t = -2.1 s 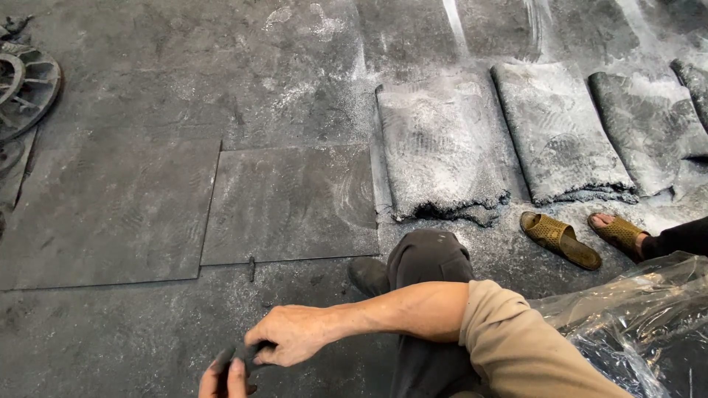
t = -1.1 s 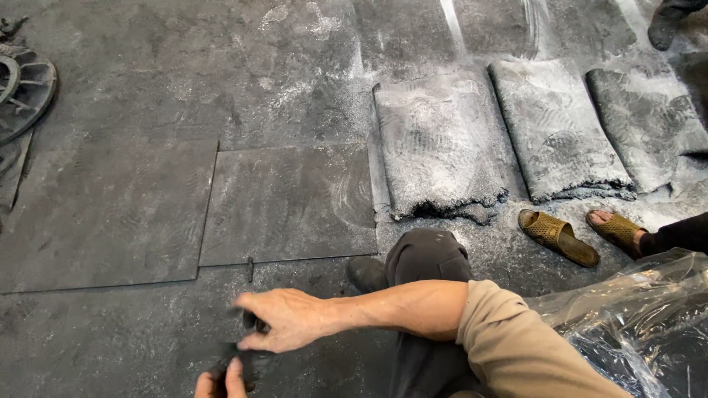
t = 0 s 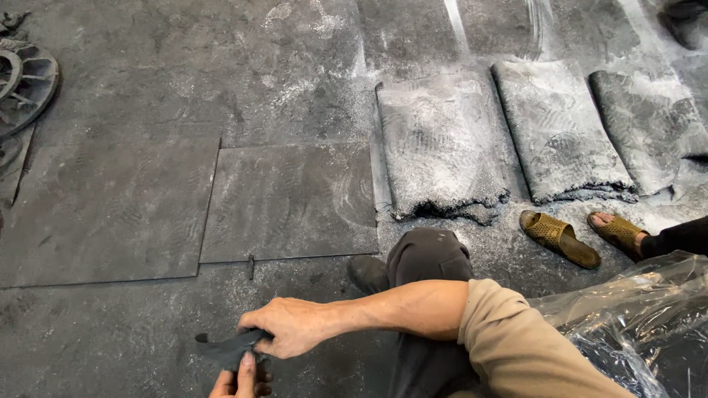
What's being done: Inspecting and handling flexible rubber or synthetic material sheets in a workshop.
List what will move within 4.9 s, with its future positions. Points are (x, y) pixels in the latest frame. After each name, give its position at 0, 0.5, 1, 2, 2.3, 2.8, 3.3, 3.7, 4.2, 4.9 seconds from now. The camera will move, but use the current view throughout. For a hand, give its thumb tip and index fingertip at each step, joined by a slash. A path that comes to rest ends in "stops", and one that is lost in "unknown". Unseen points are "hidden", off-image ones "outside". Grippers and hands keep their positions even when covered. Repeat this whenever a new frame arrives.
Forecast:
small dark rubber strip: (234, 348) (246, 343) (266, 367) (257, 366) (257, 366) (254, 371) (251, 377) (246, 370) (227, 356) (223, 356)
left hand: (247, 358)/(249, 355) (262, 358)/(260, 355) (265, 362)/(260, 357) (255, 359)/(247, 354) (253, 358)/(246, 354) (252, 362)/(244, 361) (243, 356)/(241, 360) (244, 348)/(238, 357) (230, 342)/(223, 351) (217, 340)/(210, 350)
right hand: (259, 352)/(244, 339) (258, 352)/(234, 326) (266, 354)/(255, 346) (267, 359)/(262, 348) (266, 362)/(265, 350) (266, 366)/(267, 357) (269, 369)/(264, 361) (275, 368)/(263, 360) (265, 366)/(258, 358) (269, 373)/(259, 363)

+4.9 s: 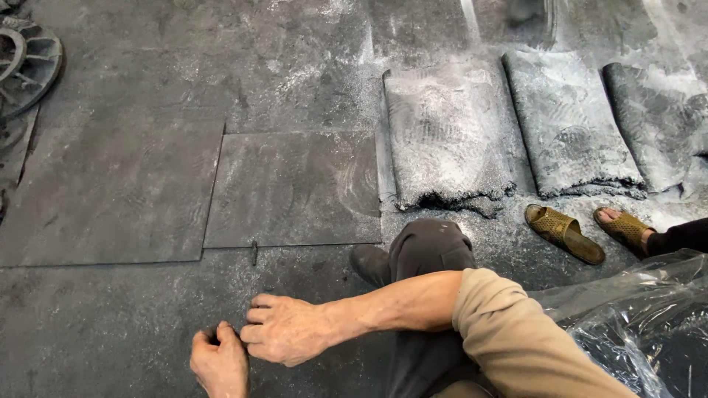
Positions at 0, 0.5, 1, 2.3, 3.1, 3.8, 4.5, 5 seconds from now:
small dark rubber strip: (230, 339) (227, 340) (251, 332) (262, 346) (258, 337) (261, 336) (265, 338) (255, 340)
left hand: (225, 323)/(218, 333) (217, 328)/(213, 340) (242, 326)/(240, 325) (246, 328)/(250, 341) (248, 325)/(242, 331) (265, 337)/(251, 331) (275, 332)/(263, 340) (261, 333)/(252, 335)
right hand: (275, 357)/(265, 348) (274, 360)/(270, 352) (258, 324)/(262, 315) (282, 364)/(288, 345) (275, 341)/(282, 327) (278, 331)/(281, 318) (292, 333)/(288, 320) (287, 336)/(281, 324)

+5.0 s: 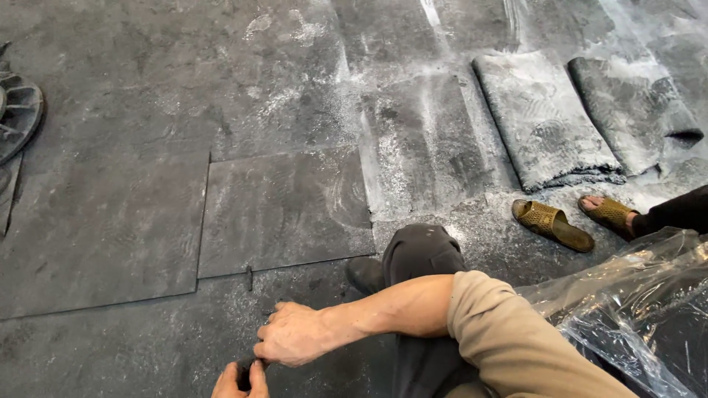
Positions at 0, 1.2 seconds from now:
left hand: (256, 363)/(247, 366) (238, 359)/(225, 361)
right hand: (277, 363)/(271, 351) (263, 369)/(269, 357)

